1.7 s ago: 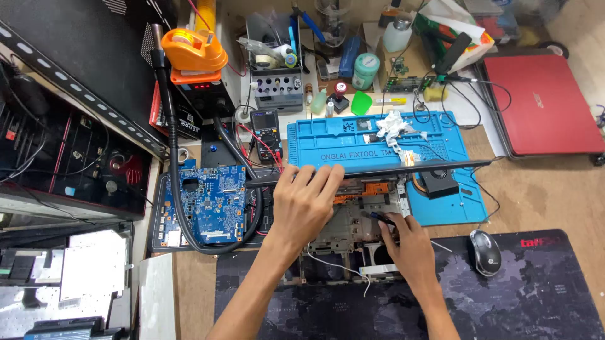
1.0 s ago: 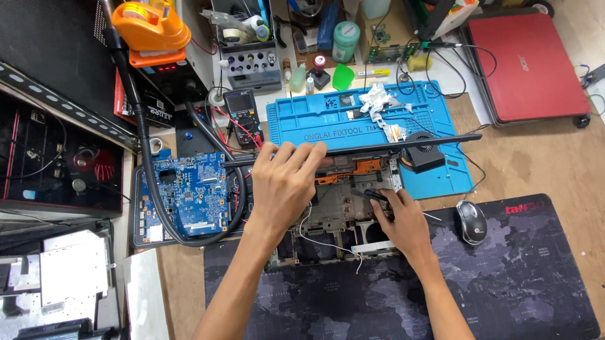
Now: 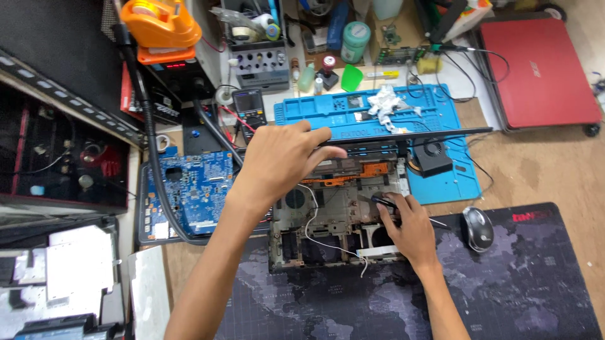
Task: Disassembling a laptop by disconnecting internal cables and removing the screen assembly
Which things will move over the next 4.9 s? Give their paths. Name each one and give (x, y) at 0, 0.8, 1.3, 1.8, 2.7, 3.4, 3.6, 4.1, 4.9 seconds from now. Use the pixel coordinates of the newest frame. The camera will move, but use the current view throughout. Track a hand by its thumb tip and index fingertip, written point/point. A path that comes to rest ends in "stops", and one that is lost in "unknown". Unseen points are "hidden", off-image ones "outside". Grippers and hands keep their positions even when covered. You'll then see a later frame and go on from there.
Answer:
partly disassembled black laptop: (354, 156) (349, 142) (344, 150) (348, 147) (347, 145) (351, 145) (352, 144) (352, 147) (346, 144)
blue-handled screwdriver: (385, 202) (384, 203) (388, 192) (298, 183) (299, 162) (291, 168) (291, 168) (295, 168) (268, 156)
left hand: (338, 149)/(323, 143) (342, 117)/(309, 110) (243, 124)/(252, 116) (237, 145)/(238, 131) (267, 162)/(269, 161) (266, 161)/(268, 159) (266, 161)/(268, 157) (251, 172)/(244, 148) (248, 173)/(255, 136)
right hand: (380, 206)/(386, 196) (380, 210)/(384, 197) (381, 198)/(387, 192) (299, 191)/(302, 179) (305, 171)/(306, 156) (304, 174)/(297, 164) (300, 174)/(298, 167) (296, 174)/(287, 161) (273, 159)/(278, 147)

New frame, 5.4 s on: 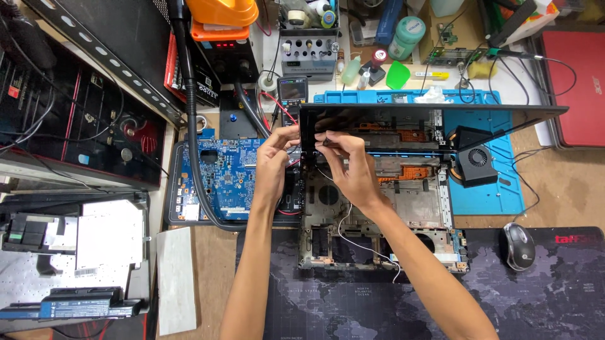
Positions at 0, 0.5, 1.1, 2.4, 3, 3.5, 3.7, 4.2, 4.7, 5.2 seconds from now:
left hand: (291, 161)/(301, 125) (292, 160)/(301, 126) (293, 159)/(302, 126) (295, 158)/(302, 128) (297, 151)/(303, 127) (296, 150)/(295, 120) (296, 149)/(294, 120) (297, 144)/(296, 120) (290, 140)/(288, 134) (289, 141)/(293, 147)
right hand: (324, 147)/(331, 133) (324, 148)/(332, 134) (315, 151)/(331, 138) (309, 154)/(316, 145) (315, 155)/(324, 152) (314, 151)/(315, 148) (305, 160)/(316, 156) (318, 154)/(318, 149) (318, 161)/(326, 157) (315, 156)/(326, 148)

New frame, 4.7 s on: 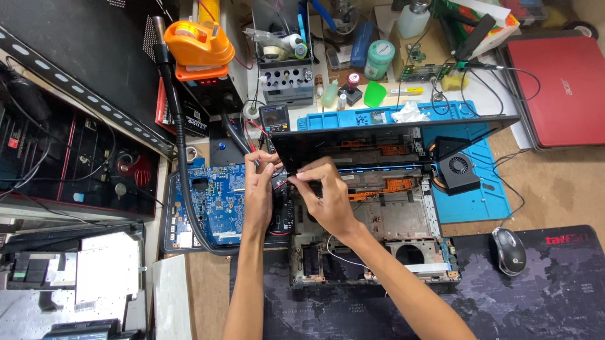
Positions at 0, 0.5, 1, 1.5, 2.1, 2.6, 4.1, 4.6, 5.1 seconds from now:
left hand: (270, 164)/(268, 158) (269, 165)/(273, 171) (267, 165)/(276, 175) (267, 166)/(278, 176) (270, 165)/(288, 167) (273, 166)/(290, 164) stops
right hand: (296, 182)/(302, 178) (292, 178)/(300, 170) (299, 178)/(301, 173) (296, 183)/(302, 179) (301, 181)/(306, 178) (295, 180)/(305, 172) (299, 177)/(306, 173) (300, 176)/(305, 167) (293, 177)/(299, 166)

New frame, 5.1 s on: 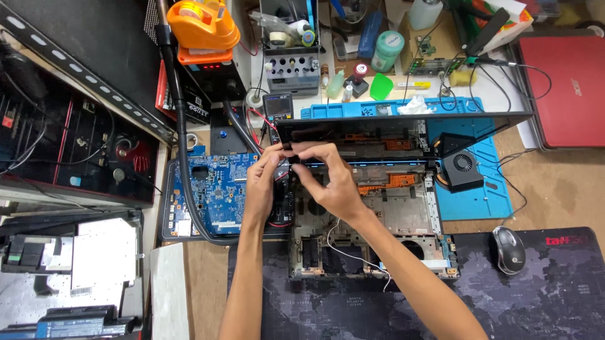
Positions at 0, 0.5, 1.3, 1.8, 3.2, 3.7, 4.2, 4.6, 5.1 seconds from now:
partly disassembled black laptop: (380, 152) (380, 150) (380, 151) (386, 145) (392, 192) (390, 187) (391, 187) (393, 182) (387, 183)
blue-handled screwdriver: (294, 161) (291, 161) (294, 165) (342, 158) (403, 215) (397, 217) (395, 223) (397, 214) (406, 196)
left hand: (279, 155)/(295, 152) (278, 155)/(296, 152) (281, 159)/(297, 153) (291, 171)/(295, 156) (280, 153)/(289, 167) (340, 130)/(341, 131) (364, 116)/(368, 112) (361, 111)/(371, 106) (263, 221)/(281, 220)
right hand: (298, 167)/(304, 156) (298, 167)/(299, 160) (298, 173)/(300, 164) (338, 164)/(357, 151) (382, 214)/(391, 196) (376, 215)/(387, 195) (375, 220)/(387, 199) (375, 213)/(387, 192) (386, 198)/(388, 179)

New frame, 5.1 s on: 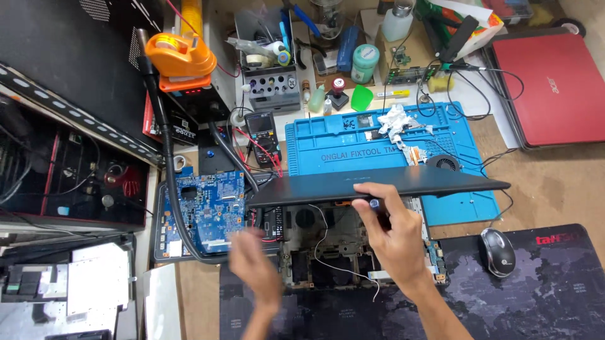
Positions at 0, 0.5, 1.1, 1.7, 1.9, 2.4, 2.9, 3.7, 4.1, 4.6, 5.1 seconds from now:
partly disassembled black laptop: (357, 194) (356, 190) (347, 166) (347, 169) (347, 166) (354, 162) (361, 163) (350, 162) (350, 162) (350, 161) (360, 162)
blue-handled screwdriver: (376, 205) (373, 179) (368, 128) (369, 135) (368, 134) (327, 147) (300, 166) (282, 175) (282, 174) (281, 175) (261, 183)
left hand: (244, 238)/(263, 236) (373, 279)/(369, 244) (372, 278)/(368, 245) (270, 206)/(283, 210) (253, 165)/(268, 152) (260, 164)/(274, 159) (260, 162)/(274, 158) (259, 161)/(274, 156) (260, 161)/(275, 156) (260, 161)/(276, 156) (262, 166)/(274, 161)
right hand: (357, 208)/(358, 190) (352, 183)/(354, 170) (347, 124)/(346, 125) (352, 132)/(348, 126) (352, 132)/(347, 123) (338, 163)/(315, 132) (296, 174)/(303, 154) (282, 180)/(287, 169) (282, 179)/(287, 169) (281, 178)/(285, 169) (261, 181)/(262, 177)

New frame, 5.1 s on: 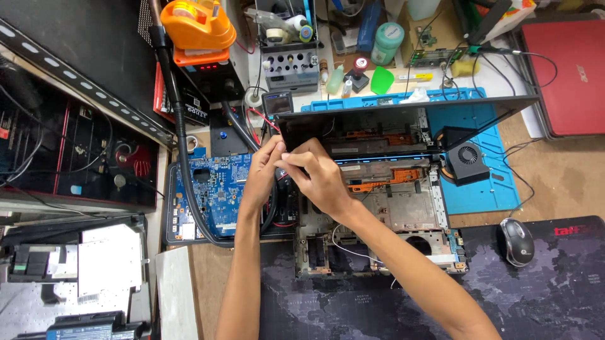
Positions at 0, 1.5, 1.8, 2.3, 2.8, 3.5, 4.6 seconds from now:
blue-handled screwdriver: (284, 166) (279, 171) (285, 167) (288, 161) (287, 162) (291, 159) (294, 156)
left hand: (280, 149)/(293, 144) (278, 147)/(290, 144) (280, 143)/(293, 140) (282, 145)/(297, 139) (282, 144)/(298, 135) (281, 145)/(295, 136) (276, 144)/(292, 130)
right hand: (282, 164)/(286, 159) (275, 170)/(270, 170) (284, 173)/(291, 165) (291, 165)/(293, 161) (285, 168)/(291, 158) (293, 166)/(299, 157) (298, 162)/(301, 156)

